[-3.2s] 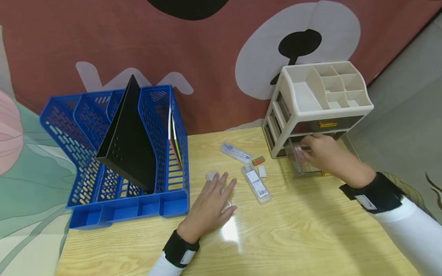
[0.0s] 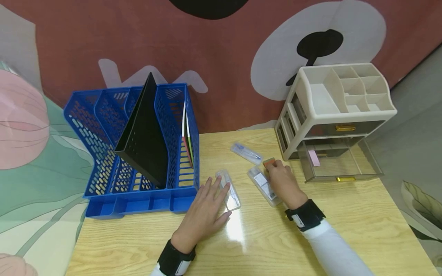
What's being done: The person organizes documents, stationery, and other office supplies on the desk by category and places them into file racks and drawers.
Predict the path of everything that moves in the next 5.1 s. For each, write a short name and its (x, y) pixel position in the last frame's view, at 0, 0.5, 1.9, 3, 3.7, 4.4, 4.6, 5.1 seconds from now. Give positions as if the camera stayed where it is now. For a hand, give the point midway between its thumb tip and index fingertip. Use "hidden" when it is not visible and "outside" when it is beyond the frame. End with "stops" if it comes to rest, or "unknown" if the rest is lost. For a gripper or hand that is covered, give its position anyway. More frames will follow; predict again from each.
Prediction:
left hand: (232, 199) (232, 198) (236, 196) (247, 197) (250, 196) (254, 202) stops
right hand: (269, 171) (270, 174) (268, 178) (317, 160) (333, 156) (330, 153) (330, 154) (333, 155)

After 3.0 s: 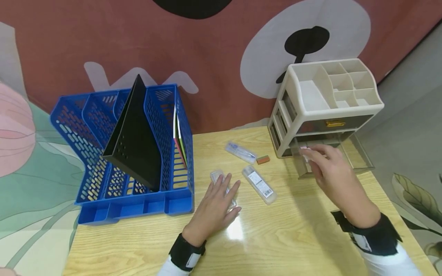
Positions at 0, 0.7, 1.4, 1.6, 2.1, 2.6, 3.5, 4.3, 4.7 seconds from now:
left hand: (242, 196) (244, 195) (249, 200) (249, 201) (248, 200) (245, 199) (230, 194) (224, 200) (226, 202)
right hand: (308, 156) (324, 151) (322, 149) (322, 150) (325, 151) (318, 155) (282, 161) (264, 159) (262, 160)

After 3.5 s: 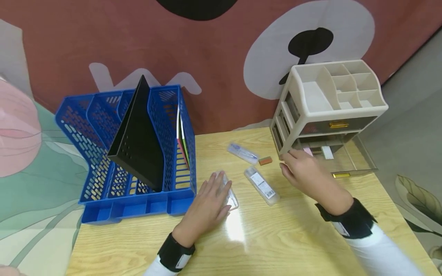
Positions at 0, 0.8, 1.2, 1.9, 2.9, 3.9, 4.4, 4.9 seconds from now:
left hand: (232, 195) (227, 201) (228, 203) unknown
right hand: (284, 162) (267, 160) (265, 161) (265, 161) (262, 167) (264, 172) (287, 163) (311, 157)

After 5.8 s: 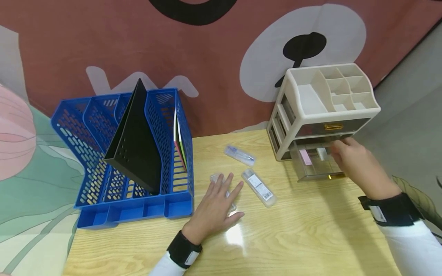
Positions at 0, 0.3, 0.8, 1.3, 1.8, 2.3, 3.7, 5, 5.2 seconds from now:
left hand: (245, 199) (247, 198) (250, 197) (252, 199) (247, 196) (239, 195) (244, 204) (236, 204) (234, 205)
right hand: (336, 152) (337, 150) (331, 150) (333, 149) (325, 150) (319, 154) (348, 179) (345, 173) (344, 171)

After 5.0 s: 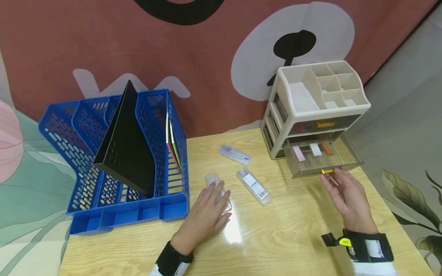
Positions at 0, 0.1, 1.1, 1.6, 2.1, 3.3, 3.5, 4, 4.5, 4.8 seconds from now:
translucent drawer with gold handle: (322, 156) (321, 154) (312, 145) (312, 140) stops
translucent drawer with gold handle: hidden hidden hidden (298, 151) (298, 151) (302, 150) (303, 150) (306, 153) (309, 159) (310, 162)
left hand: (232, 204) (230, 204) (221, 211) (220, 211) (221, 210) (223, 200) (224, 199) (226, 195) (228, 193) (231, 192)
right hand: (338, 170) (336, 167) (327, 145) (322, 137) (326, 140) (308, 149) (309, 150) (314, 158) (320, 166) (322, 170)

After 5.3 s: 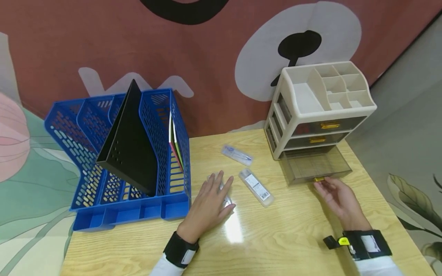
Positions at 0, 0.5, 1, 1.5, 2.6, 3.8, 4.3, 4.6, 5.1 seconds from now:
clear plastic case with rounded corners: (222, 194) (222, 194) (222, 194) (222, 194) (222, 194) (222, 188) (225, 183) (228, 180) (232, 177)
left hand: (235, 192) (235, 191) (234, 190) (228, 187) (220, 184) (220, 178) (219, 171) (221, 170) (225, 168)
right hand: (328, 178) (328, 184) (335, 183) (305, 181) (233, 193) (226, 196) (231, 191) (238, 187) (241, 185)

